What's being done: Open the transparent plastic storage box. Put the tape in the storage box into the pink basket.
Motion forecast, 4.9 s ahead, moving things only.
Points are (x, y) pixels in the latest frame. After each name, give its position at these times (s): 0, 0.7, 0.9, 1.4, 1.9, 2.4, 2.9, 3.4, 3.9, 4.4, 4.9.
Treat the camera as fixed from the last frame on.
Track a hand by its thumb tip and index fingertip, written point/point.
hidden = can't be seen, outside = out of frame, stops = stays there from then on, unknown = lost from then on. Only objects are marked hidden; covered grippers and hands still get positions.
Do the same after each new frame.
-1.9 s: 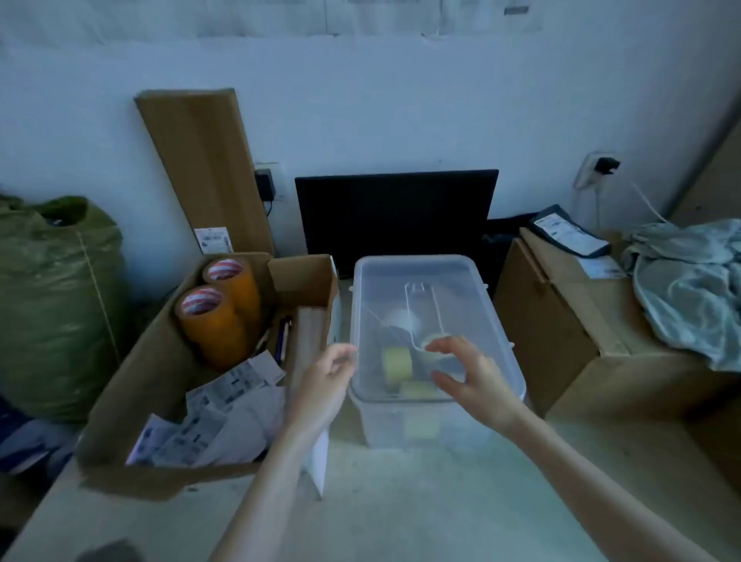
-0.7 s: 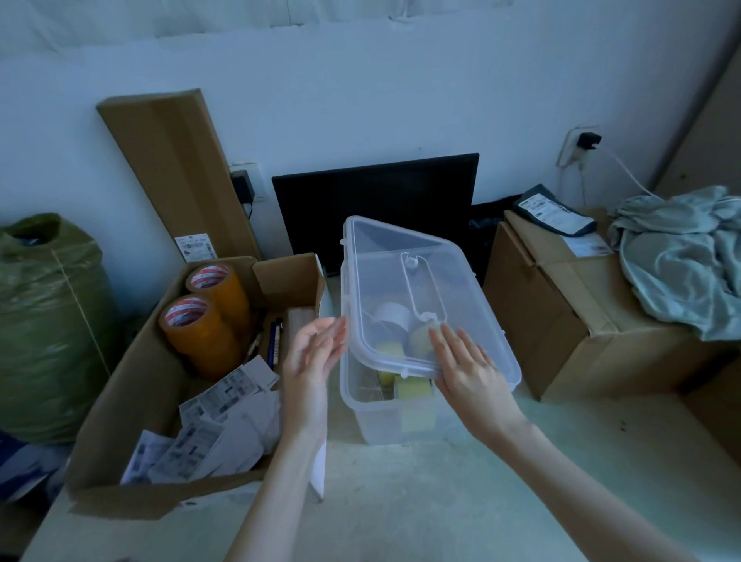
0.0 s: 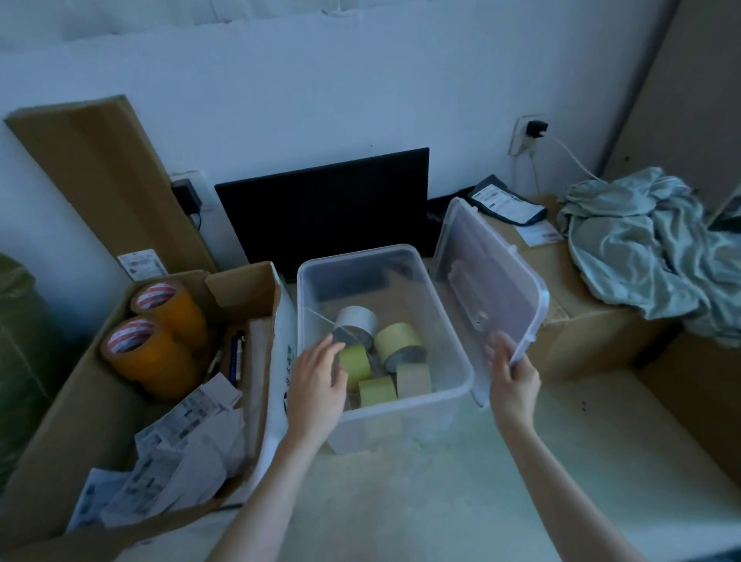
wide yellow tape roll: (379, 401) (379, 401) (379, 401) (379, 399) (355, 356) (325, 334) (323, 338) (332, 348) (521, 485) outside outside
off-white clear tape roll: (413, 381) (413, 381) (413, 381) (413, 381) (413, 381) (418, 393) (393, 350) (414, 330) (617, 511) outside outside
left hand: (338, 362)/(342, 341) (341, 366)/(340, 348) (348, 366)/(346, 346) (373, 393)/(361, 393) (341, 342)/(349, 344) (309, 343)/(315, 339) (308, 344)/(314, 340) (315, 355)/(324, 349) (490, 479)/(505, 475) outside outside
right hand: (499, 348)/(488, 331) (474, 372)/(477, 405) (490, 364)/(485, 381) (434, 324)/(427, 324) (419, 328)/(415, 316) (384, 382)/(410, 360) (380, 334)/(408, 308) (416, 336)/(450, 322) (630, 544)/outside outside outside

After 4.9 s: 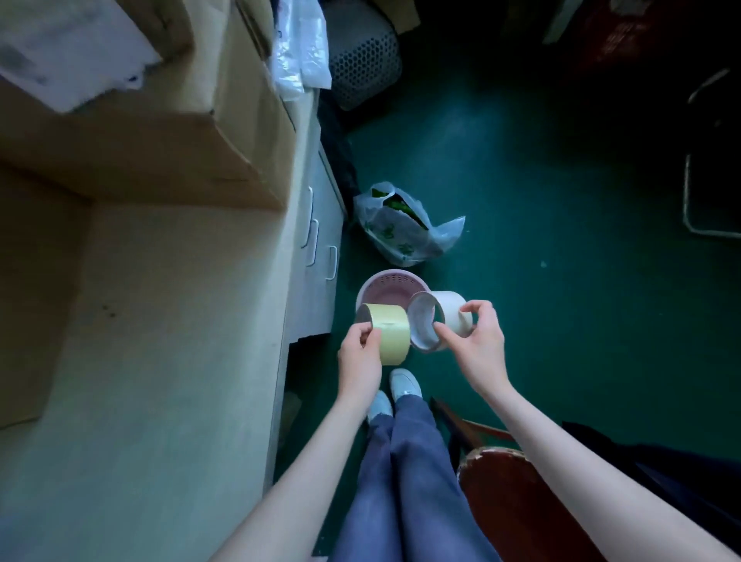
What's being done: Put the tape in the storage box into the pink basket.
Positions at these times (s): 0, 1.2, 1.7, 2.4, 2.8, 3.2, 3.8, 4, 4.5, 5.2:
wide yellow tape roll: (384, 333) (401, 307) (401, 307) hidden hidden hidden hidden hidden hidden hidden
off-white clear tape roll: (439, 319) (428, 322) (382, 319) stops
left hand: (373, 330)/(380, 327) (365, 313)/(372, 306) (351, 326)/(359, 319) (307, 412)/(323, 399) outside outside outside outside outside outside
right hand: (438, 325)/(459, 313) (429, 317)/(445, 313) (403, 308)/(404, 305) (408, 355)/(397, 350) (187, 464)/(149, 475) outside outside outside outside outside

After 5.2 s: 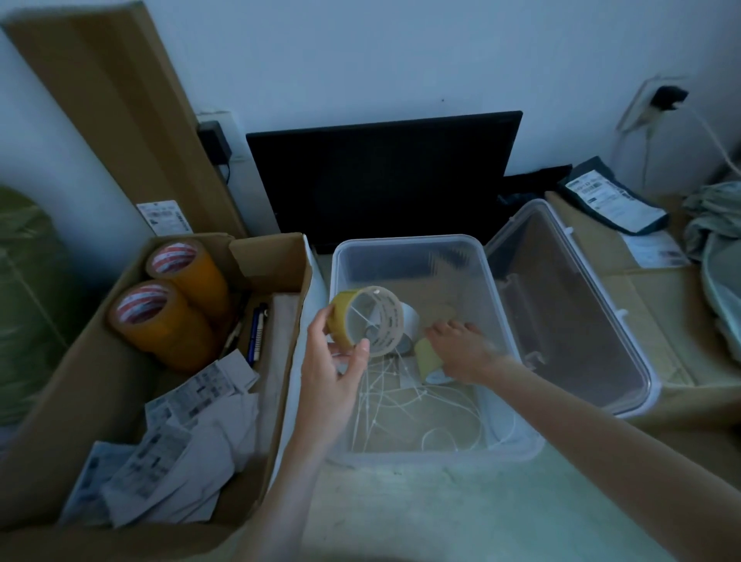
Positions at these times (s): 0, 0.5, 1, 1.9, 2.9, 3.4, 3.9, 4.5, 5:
deep yellow tape roll: (366, 321) (363, 318) (424, 372) outside outside outside stops
pale yellow-green tape roll: (434, 359) (443, 323) (517, 368) outside outside outside outside outside outside
left hand: (365, 340)/(340, 305) (371, 348)/(334, 302) (441, 439)/(395, 375) outside outside outside outside outside outside
right hand: (449, 358)/(429, 329) (451, 348)/(456, 297) (518, 423)/(577, 387) outside outside outside outside outside outside

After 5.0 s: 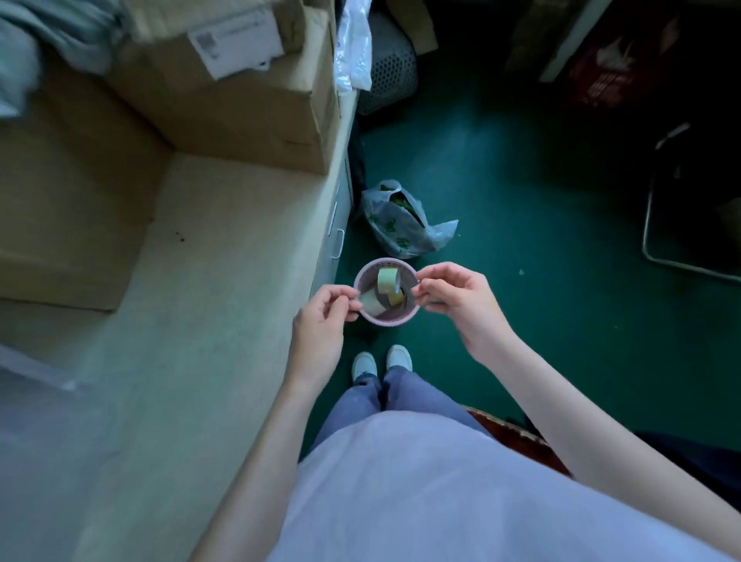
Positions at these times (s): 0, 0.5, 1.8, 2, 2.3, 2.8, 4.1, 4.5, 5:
white tape roll: outside outside outside outside outside outside (323, 347) (394, 291) (409, 299)
left hand: (342, 299)/(359, 298) (173, 393)/(187, 383) outside outside outside outside (249, 382)/(273, 372) (372, 274)/(384, 281) (395, 275)/(402, 279)
right hand: (424, 289)/(416, 282) (260, 324)/(241, 329) outside outside outside outside (306, 364)/(296, 332) (422, 277)/(415, 265) (428, 275)/(426, 274)

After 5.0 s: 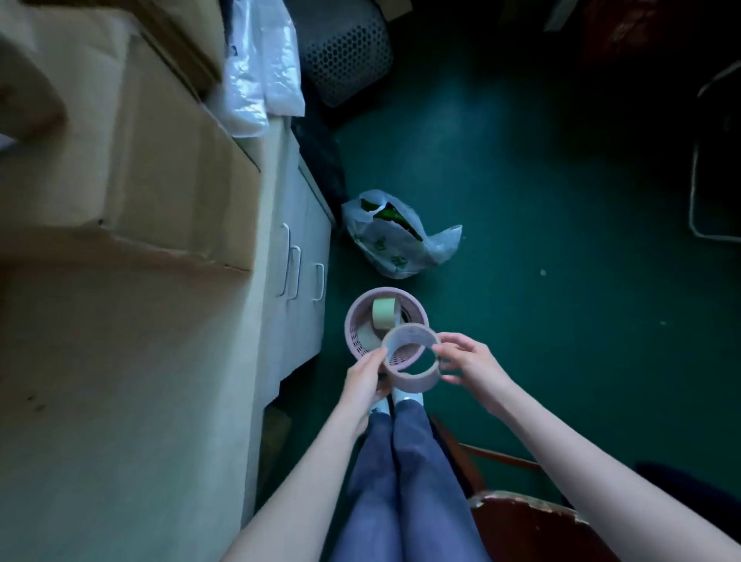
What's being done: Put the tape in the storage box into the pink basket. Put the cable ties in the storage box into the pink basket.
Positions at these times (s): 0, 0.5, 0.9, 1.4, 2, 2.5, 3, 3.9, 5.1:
white tape roll: (412, 357) (396, 361) (401, 340) (401, 340) (401, 340) (401, 340) hidden hidden hidden
left hand: (387, 352)/(397, 352) (377, 345)/(382, 354) (373, 363)/(381, 363) (363, 409)/(383, 407) outside outside unknown
right hand: (432, 350)/(429, 345) (414, 346)/(408, 346) (420, 355)/(412, 352) (445, 407)/(432, 407) outside outside unknown

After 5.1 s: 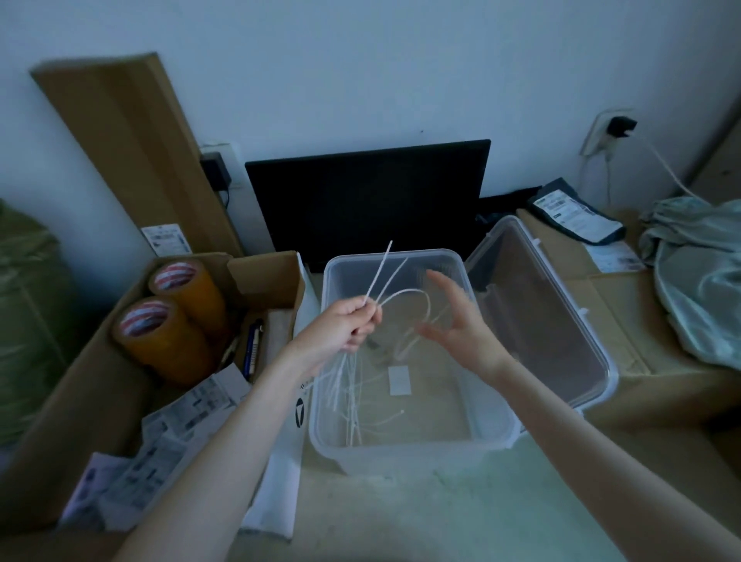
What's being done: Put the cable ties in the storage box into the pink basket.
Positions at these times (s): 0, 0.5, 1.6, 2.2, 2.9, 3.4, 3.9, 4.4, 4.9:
bunch of white cable ties: (370, 308) (369, 299) (377, 320) (376, 315) (397, 335) (347, 319) (391, 307) (425, 322) (467, 360)
left hand: (374, 307)/(378, 326) (364, 307)/(371, 323) (369, 320)/(361, 349) (372, 316)/(358, 338) (394, 342)/(373, 357) (349, 315)/(361, 324) (391, 307)/(391, 325) (399, 339)/(394, 356) (375, 357)/(370, 345)
right hand: (417, 328)/(422, 279) (457, 283)/(449, 292) (463, 279)/(480, 282) (429, 304)/(424, 305) (448, 279)/(438, 286) (489, 280)/(483, 294) (423, 285)/(413, 291) (456, 278)/(450, 296) (459, 303)/(469, 323)

